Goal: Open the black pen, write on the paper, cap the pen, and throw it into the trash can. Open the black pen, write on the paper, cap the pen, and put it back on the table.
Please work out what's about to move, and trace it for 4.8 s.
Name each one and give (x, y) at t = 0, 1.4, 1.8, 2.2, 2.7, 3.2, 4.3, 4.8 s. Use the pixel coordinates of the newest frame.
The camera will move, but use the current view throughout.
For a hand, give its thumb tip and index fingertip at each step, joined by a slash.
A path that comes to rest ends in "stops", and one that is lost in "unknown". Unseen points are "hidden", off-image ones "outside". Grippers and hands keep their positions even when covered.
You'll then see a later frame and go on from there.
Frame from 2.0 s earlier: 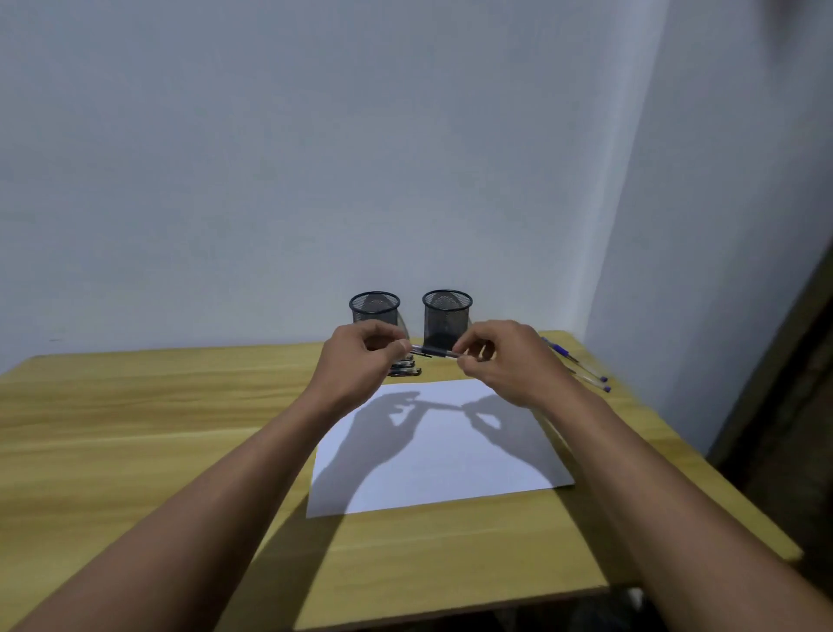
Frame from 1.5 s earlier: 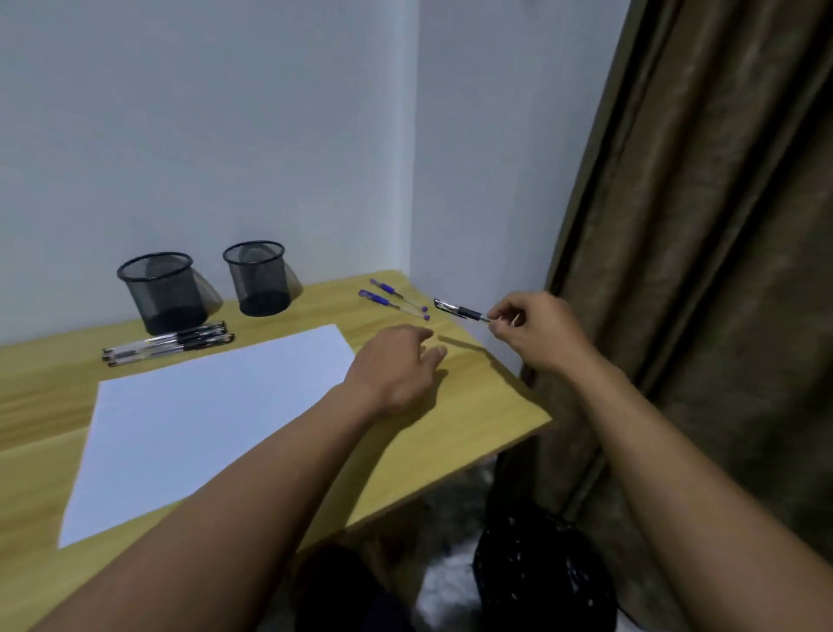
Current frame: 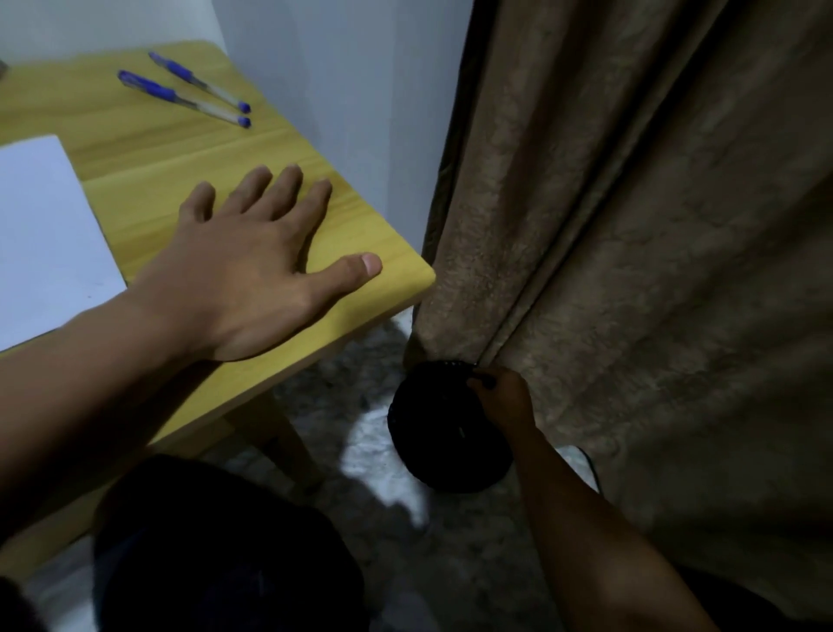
left hand: (372, 255)/(330, 168) outside outside outside unknown
right hand: (473, 381)/(469, 381) outside outside outside outside outside outside outside

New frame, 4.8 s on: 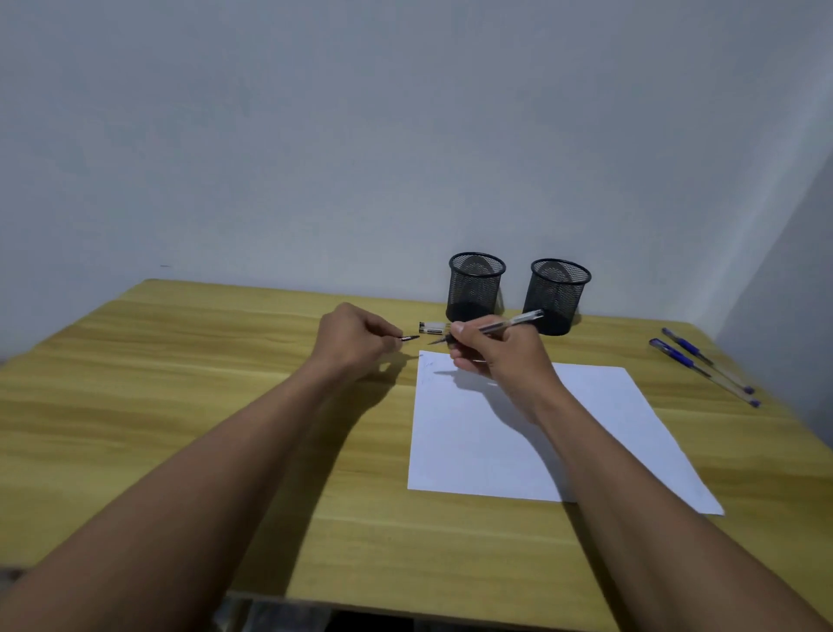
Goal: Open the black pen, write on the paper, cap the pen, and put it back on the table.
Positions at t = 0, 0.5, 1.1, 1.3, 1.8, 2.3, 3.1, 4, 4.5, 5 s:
black pen: (489, 328) (482, 358) (473, 366) (474, 364) (480, 366) (484, 367) (488, 356) (532, 327) (546, 327) (547, 318)
black pen cap: (407, 339) (407, 352) (401, 356) (401, 356) (401, 356) (401, 356) (401, 356) (457, 332) (488, 329) (497, 323)
left hand: (396, 343)/(400, 337) (408, 369)/(402, 360) (422, 410)/(412, 380) (423, 411)/(412, 381) (423, 410)/(412, 382) (423, 411)/(412, 382) (422, 399)/(409, 383) (441, 331)/(446, 326) (471, 331)/(479, 327) (477, 329)/(484, 326)
right hand: (456, 329)/(453, 336) (450, 364)/(446, 371) (436, 372)/(444, 379) (441, 364)/(448, 376) (447, 372)/(453, 381) (456, 371)/(460, 382) (457, 355)/(459, 369) (500, 322)/(497, 325) (508, 320)/(508, 322) (549, 319)/(552, 312)

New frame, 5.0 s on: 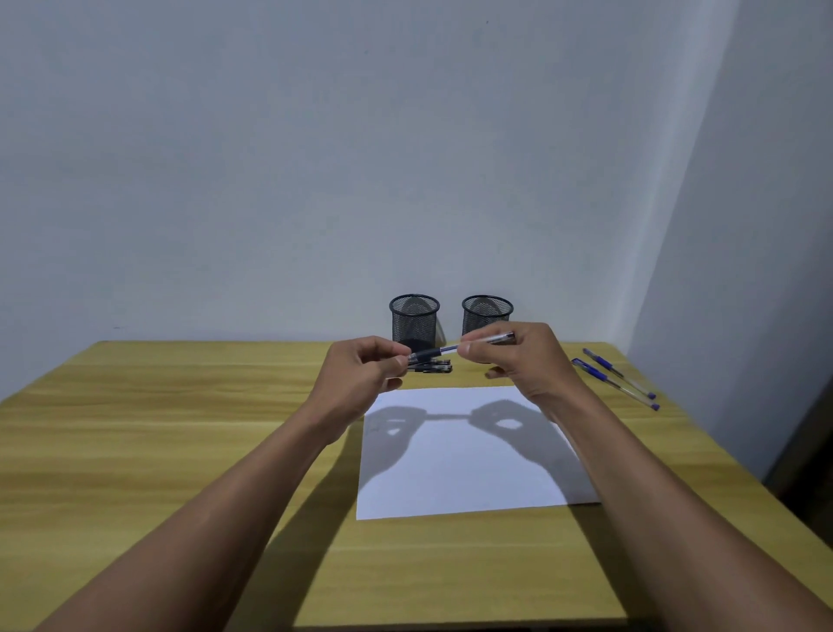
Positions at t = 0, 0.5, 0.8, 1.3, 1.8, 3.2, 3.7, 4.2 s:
black pen: (458, 348) (482, 356) (554, 362) (626, 396) (618, 396) stops
black pen: (428, 369) (428, 369) (428, 369) (428, 369) (428, 369) (411, 368) (442, 322) (439, 341)
black pen cap: (419, 356) (450, 352) (513, 350) (595, 377) (590, 382) (580, 380) stops
black pen cap: (441, 369) (441, 369) (441, 369) (441, 369) (441, 369) hidden (432, 363) (394, 346)
left hand: (402, 362)/(408, 359) (432, 352)/(439, 350) (509, 348)/(501, 335) (596, 400)/(564, 374) (599, 402)/(562, 381) (373, 362)/(384, 361) (380, 331)/(382, 327) (379, 347)/(384, 345)
right hand: (459, 348)/(461, 343) (487, 358)/(482, 355) (564, 366)/(558, 366) (631, 395)/(623, 395) (627, 387)/(625, 382) (435, 365)/(425, 366) (434, 341)/(440, 346) (409, 342)/(409, 341)

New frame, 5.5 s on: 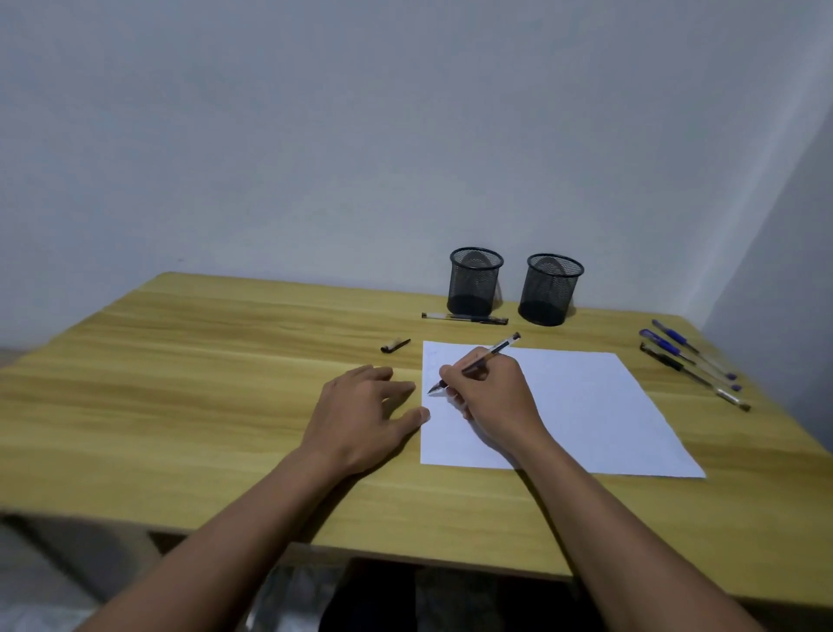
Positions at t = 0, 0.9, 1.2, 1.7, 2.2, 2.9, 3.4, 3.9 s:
black pen: (475, 364) (478, 367) (484, 364) (489, 354) (503, 342) (555, 311) (561, 301) (594, 311)
black pen cap: (394, 345) (394, 345) (394, 345) (394, 345) (401, 344) (493, 317) (510, 307) (550, 296)
left hand: (426, 408)/(414, 380) (425, 407)/(411, 379) (426, 406)/(412, 378) (426, 404)/(412, 378) (393, 339)/(383, 341) (480, 318)/(482, 313) (488, 309)/(496, 307) (541, 294)/(542, 286)
right hand: (443, 367)/(447, 379) (449, 374)/(452, 383) (458, 369)/(459, 383) (461, 355)/(458, 367) (481, 339)/(474, 349) (524, 308)/(522, 308) (535, 297)/(536, 295) (611, 318)/(606, 317)

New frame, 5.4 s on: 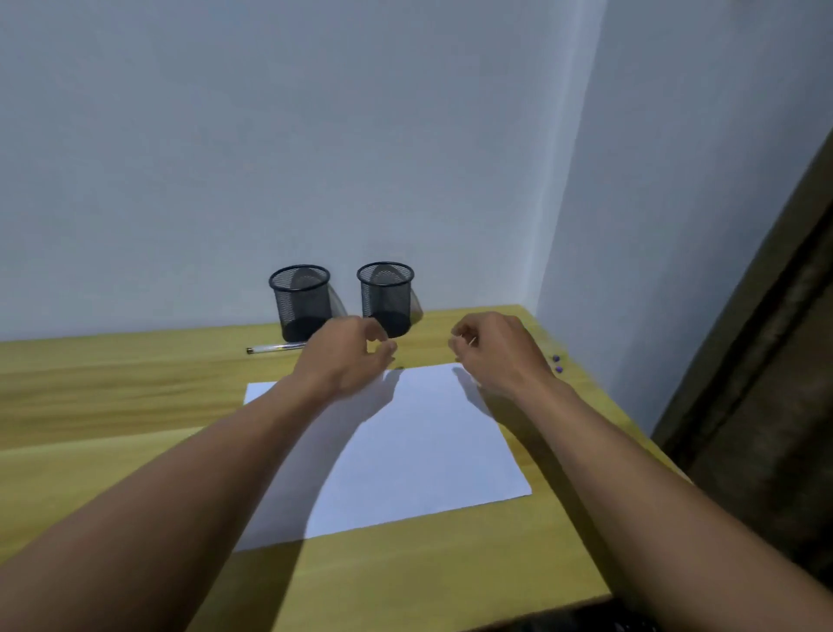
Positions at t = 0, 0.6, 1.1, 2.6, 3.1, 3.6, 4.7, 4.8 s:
black pen: (284, 347) (312, 347) (298, 315) (335, 335) (328, 336) (338, 354) (315, 410) (316, 411)
black pen cap: hidden hidden hidden (240, 363) (229, 364) (202, 398) (185, 415) (185, 415)
left hand: (393, 342)/(387, 342) (250, 350)/(262, 343) (223, 316)/(216, 287) (229, 355)/(231, 363) (217, 356)/(222, 363) (197, 394)/(198, 392) (210, 508)/(209, 449) (209, 510)/(208, 449)
right hand: (460, 337)/(452, 340) (337, 344)/(328, 339) (304, 326)/(304, 327) (257, 353)/(255, 355) (252, 351)/(251, 355) (269, 374)/(269, 382) (234, 445)/(245, 457) (235, 443)/(246, 457)

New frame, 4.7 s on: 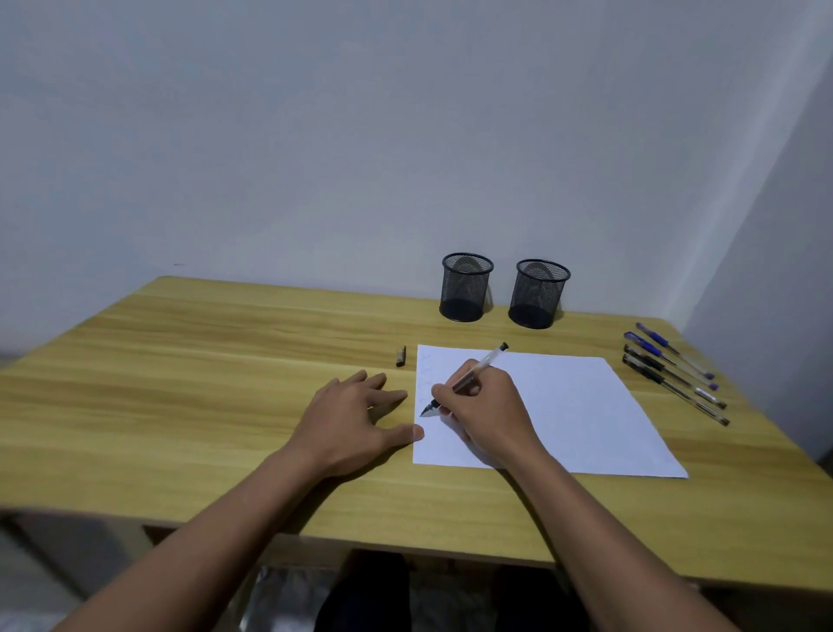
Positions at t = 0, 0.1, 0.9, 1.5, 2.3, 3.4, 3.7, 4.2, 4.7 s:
black pen: (466, 379) (466, 380) (476, 377) (478, 378) (509, 335) (536, 319) (535, 323) (553, 341) (670, 382)
black pen cap: (401, 356) (401, 356) (401, 356) (401, 356) (402, 346) (489, 319) (489, 325) (516, 331) (633, 360)
left hand: (422, 427)/(407, 387) (421, 429)/(406, 387) (422, 431)/(406, 389) (423, 428)/(406, 387) (394, 341)/(393, 346) (475, 319)/(475, 315) (476, 324)/(476, 322) (499, 323)/(502, 323) (624, 393)/(592, 364)
right hand: (435, 386)/(442, 397) (434, 385)/(441, 397) (449, 385)/(456, 400) (451, 387)/(458, 402) (486, 339)/(484, 338) (503, 317)/(507, 318) (503, 323)/(505, 324) (553, 341)/(550, 335) (685, 389)/(670, 396)

